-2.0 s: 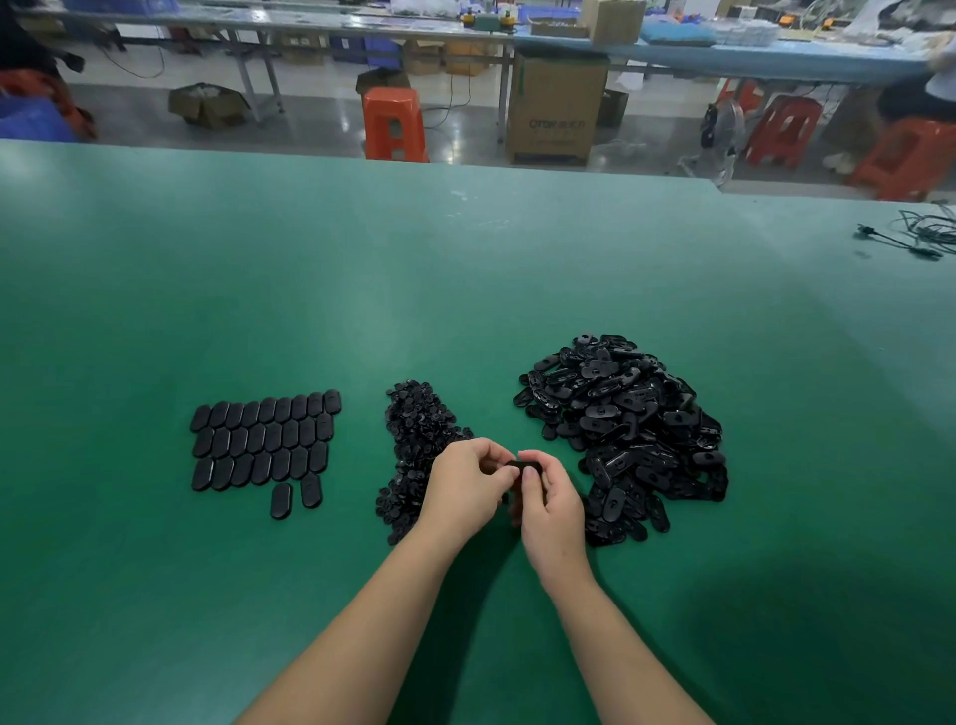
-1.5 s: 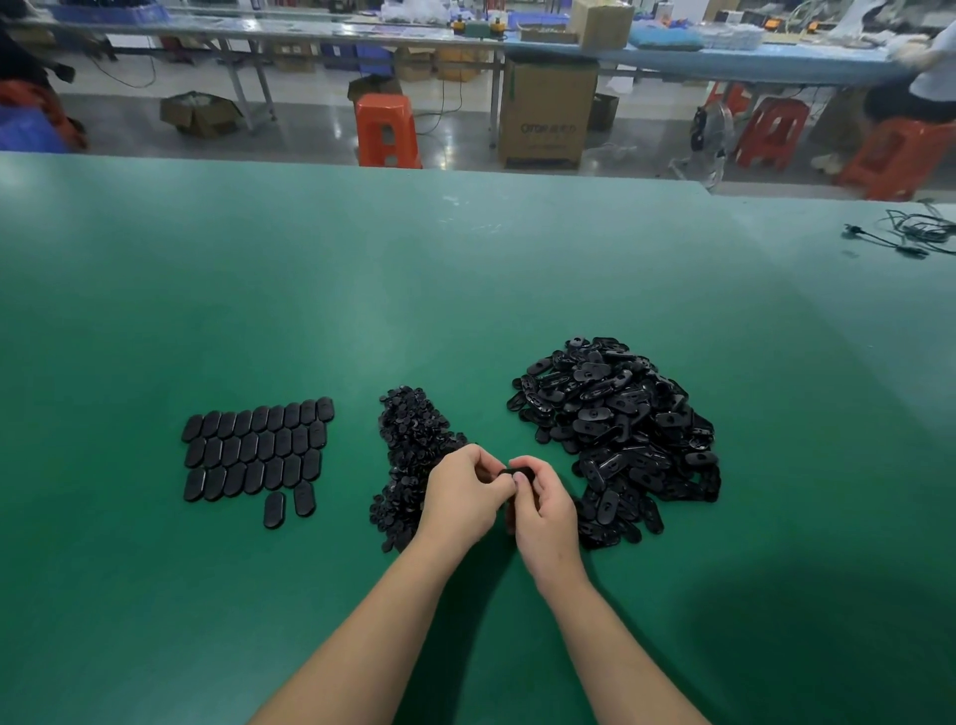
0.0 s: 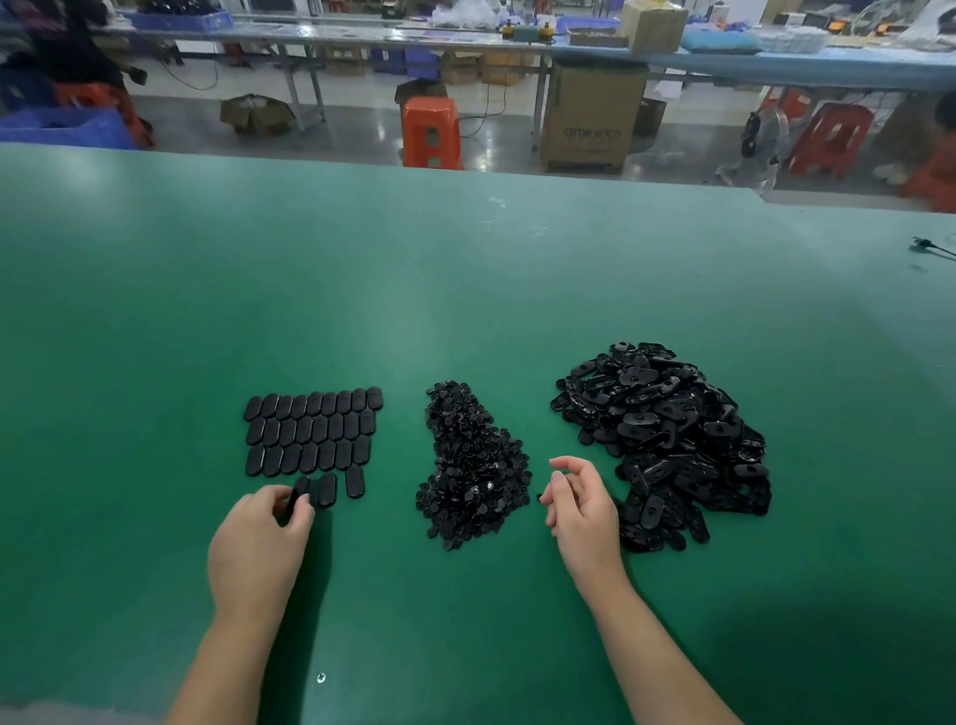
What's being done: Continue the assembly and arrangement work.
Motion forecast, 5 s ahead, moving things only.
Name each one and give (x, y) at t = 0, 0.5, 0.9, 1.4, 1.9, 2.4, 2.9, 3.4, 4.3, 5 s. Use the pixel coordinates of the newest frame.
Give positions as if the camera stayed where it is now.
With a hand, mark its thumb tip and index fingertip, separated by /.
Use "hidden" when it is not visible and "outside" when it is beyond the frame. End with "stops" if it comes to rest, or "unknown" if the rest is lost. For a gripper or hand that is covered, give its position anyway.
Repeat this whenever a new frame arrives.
black oval plastic shell: (299, 493) (309, 487) (312, 491) (320, 495) (323, 497) (316, 487) stops
black oval plastic shell: hidden hidden hidden hidden hidden hidden hidden (609, 489) (535, 493) (554, 488)
left hand: (296, 503)/(287, 503) (313, 489)/(303, 491) (323, 490)/(311, 487) (333, 490)/(329, 487) (337, 494)/(330, 486) (433, 484)/(431, 476) (417, 488)/(425, 469) (422, 484)/(425, 477) (425, 478)/(426, 479) (423, 468)/(427, 470)
right hand: (555, 477)/(546, 467) (552, 476)/(545, 469) (553, 476)/(544, 469) (552, 476)/(542, 473) (552, 477)/(541, 475) (551, 477)/(540, 476) (604, 484)/(594, 465) (608, 490)/(601, 482) (552, 490)/(541, 481) (547, 493)/(552, 493)

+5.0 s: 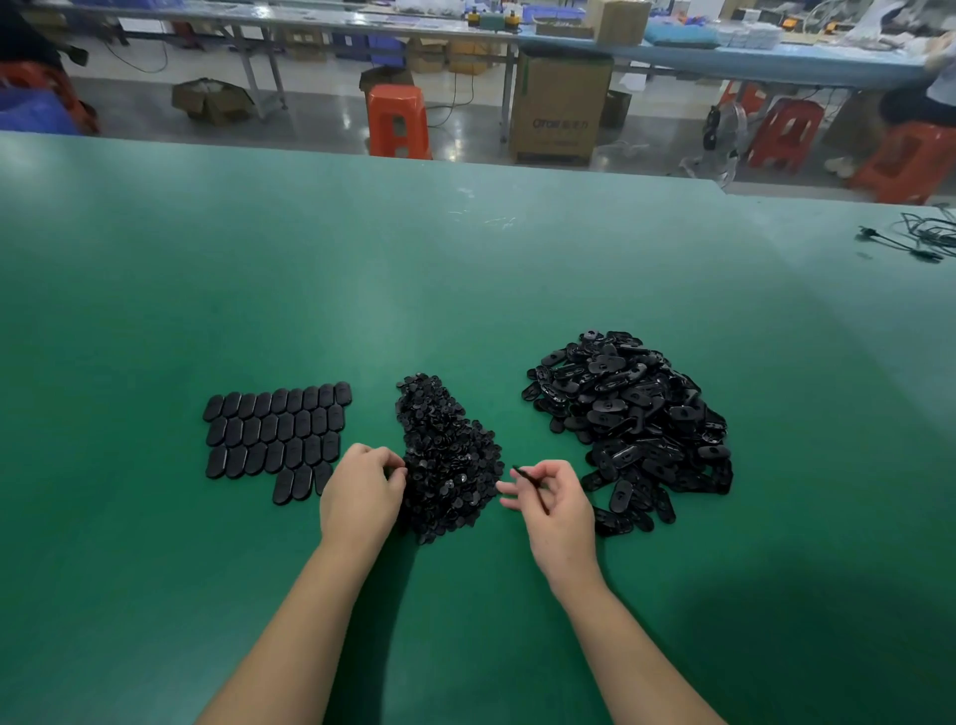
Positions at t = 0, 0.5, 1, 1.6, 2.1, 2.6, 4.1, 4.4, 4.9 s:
black oval plastic shell: (527, 477) (537, 470) (529, 476) (518, 470) (521, 474) (525, 474) (528, 476) (522, 481) (376, 469)
small black round button: hidden hidden (456, 467) (501, 466) (509, 470) hidden hidden hidden hidden
left hand: (395, 463)/(399, 464) (399, 464)/(398, 475) (456, 469)/(450, 474) (495, 473)/(505, 466) (502, 475)/(512, 474) (506, 476)/(513, 477) (519, 478)/(519, 482) (519, 479)/(515, 465) (376, 479)/(373, 471)
right hand: (520, 482)/(525, 482) (527, 473)/(514, 476) (515, 482)/(521, 458) (528, 479)/(521, 469) (523, 482)/(511, 469) (526, 482)/(513, 470) (528, 475)/(521, 475) (530, 475)/(516, 477) (525, 479)/(514, 473)

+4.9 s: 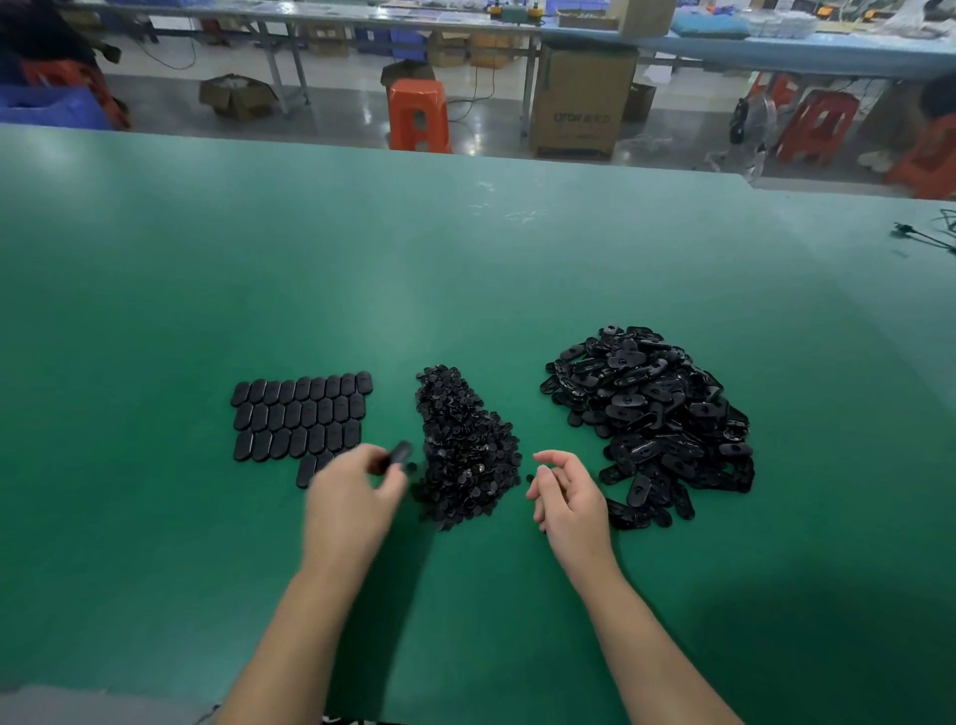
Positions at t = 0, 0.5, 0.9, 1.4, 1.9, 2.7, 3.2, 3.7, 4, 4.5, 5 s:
black oval plastic shell: (396, 456) (282, 480) (283, 473) stops
black oval plastic shell: hidden hidden hidden hidden hidden (600, 461) (552, 456) (553, 468) stops
small black round button: (411, 466) (411, 466) (411, 466) (411, 466) (416, 468) (409, 463) (393, 460) (406, 455) (456, 445) (510, 459) (540, 464)
left hand: (395, 466)/(393, 457) (280, 483)/(269, 496) (282, 473)/(269, 493) (346, 462)/(349, 459) (410, 469)/(408, 470) (408, 456)/(400, 472) (393, 465)/(392, 446) (406, 458)/(412, 447) (453, 452)/(453, 433) (506, 466)/(514, 459) (533, 462)/(546, 462)
right hand: (542, 471)/(531, 464) (540, 476)/(527, 474) (539, 477)/(527, 476) (540, 477)/(526, 477) (568, 470)/(554, 464) (596, 463)/(591, 465) (556, 471)/(563, 454) (551, 473)/(551, 471) (554, 474)/(558, 460) (553, 471)/(562, 464) (554, 473)/(545, 465)

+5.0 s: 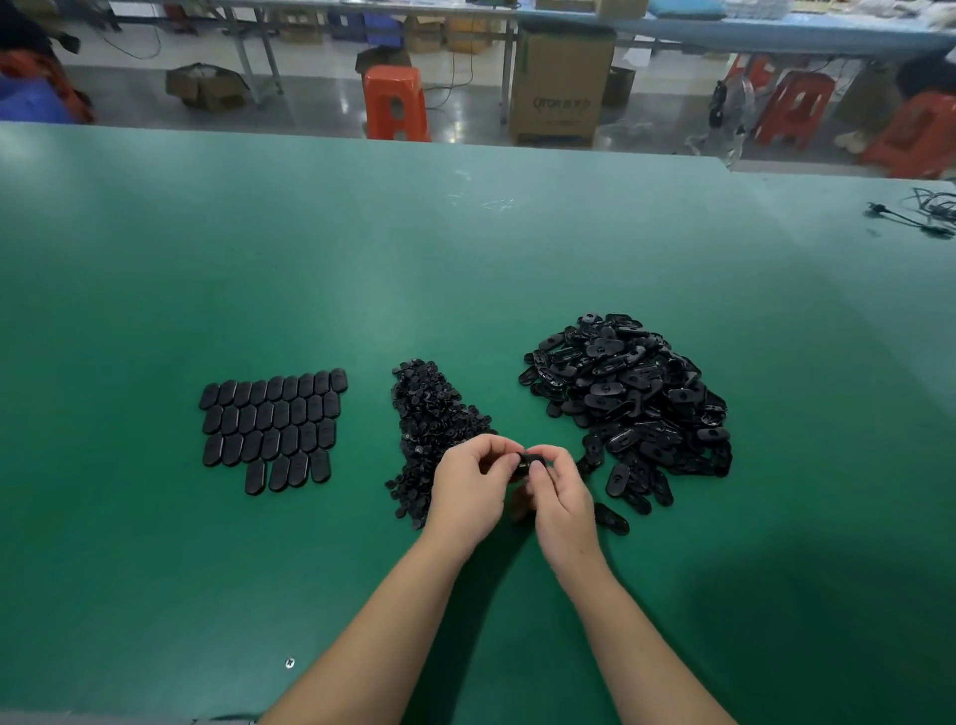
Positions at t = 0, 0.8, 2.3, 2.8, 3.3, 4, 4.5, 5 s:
black oval plastic shell: (255, 477) (255, 477) (255, 477) (255, 477) (255, 477) (255, 477) (233, 476) (236, 475)
black oval plastic shell: (530, 462) (526, 460) (523, 468) (527, 468) (497, 467) (214, 503) stops
left hand: (510, 456)/(523, 455) (510, 460)/(522, 458) (510, 476)/(512, 471) (510, 469)/(519, 471) (488, 484)/(483, 470) (230, 486)/(219, 501) (241, 473)/(228, 495) (246, 474)/(230, 490)
right hand: (533, 466)/(522, 458) (528, 469)/(522, 461) (528, 471)/(519, 468) (523, 471)/(519, 468) (522, 466)/(516, 462) (523, 466)/(511, 472) stops

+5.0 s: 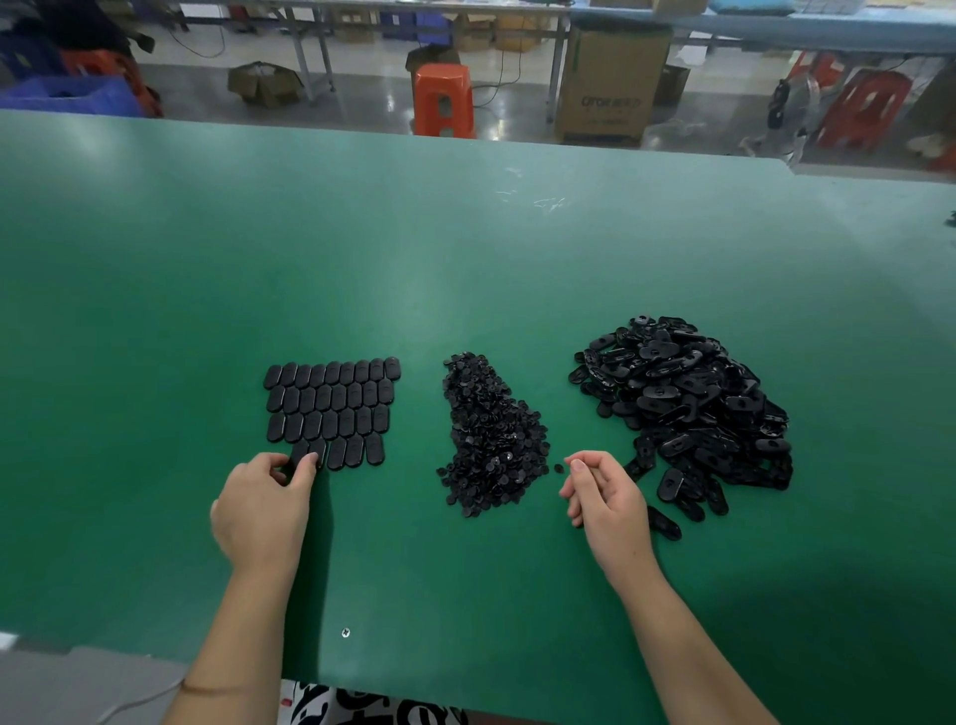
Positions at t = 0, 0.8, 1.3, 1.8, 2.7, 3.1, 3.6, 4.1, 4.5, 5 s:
black oval plastic shell: (663, 523) (663, 523) (657, 520) (587, 500) (555, 469) (568, 470) (569, 466) (551, 471) (522, 470) (519, 470)
small black round button: hidden hidden hidden (447, 468) (506, 478) (507, 476) (505, 469) (495, 476) (491, 470) (508, 468)
left hand: (307, 451)/(291, 466) (447, 468)/(450, 459) (426, 483)/(431, 460) (436, 475)/(439, 468) (505, 490)/(510, 480) (508, 488)/(513, 465) (497, 482)/(506, 466) (488, 479)/(498, 468) (484, 479)/(493, 465) (503, 477)/(512, 470)
right hand: (574, 464)/(563, 470) (571, 468)/(559, 470) (660, 521)/(654, 498) (585, 504)/(583, 484) (557, 478)/(562, 443) (557, 473)/(571, 475) (563, 468)/(556, 472) (546, 485)/(544, 462) (531, 473)/(520, 458) (531, 479)/(520, 469)

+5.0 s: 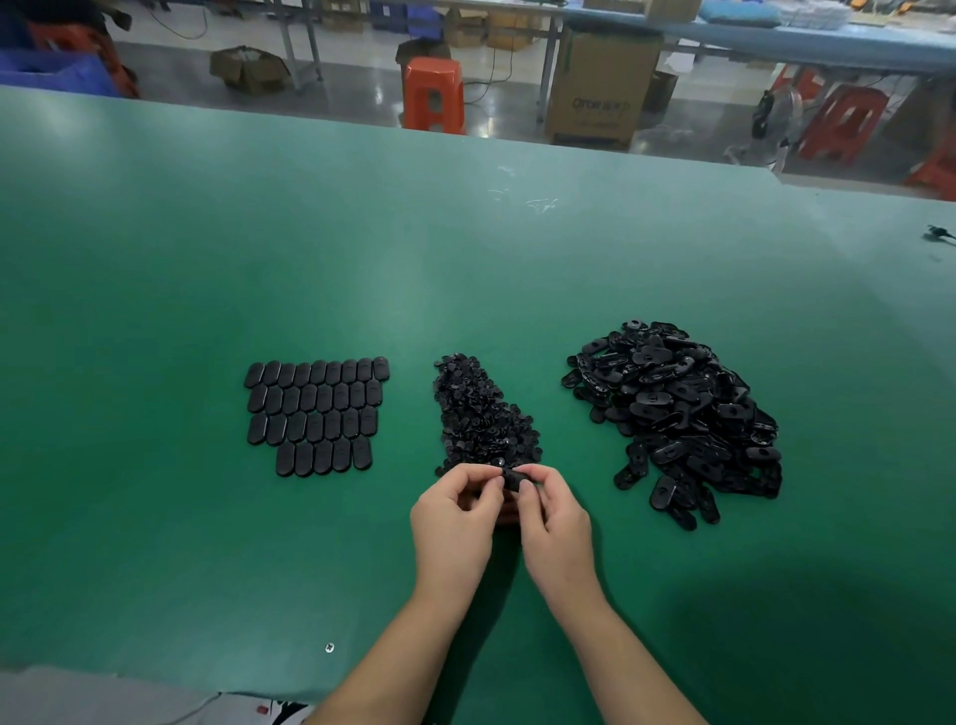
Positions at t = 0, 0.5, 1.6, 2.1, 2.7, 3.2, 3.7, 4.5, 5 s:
black oval plastic shell: (512, 478) (515, 481) (517, 488) (524, 485) (370, 446) (255, 468) stops
left hand: (495, 485)/(505, 478) (502, 483)/(509, 483) (510, 494)/(504, 497) (509, 497)/(522, 492) (376, 458)/(363, 452) (254, 472)/(243, 486) (263, 465)/(256, 484) (262, 460)/(252, 468) (371, 481)/(353, 460)

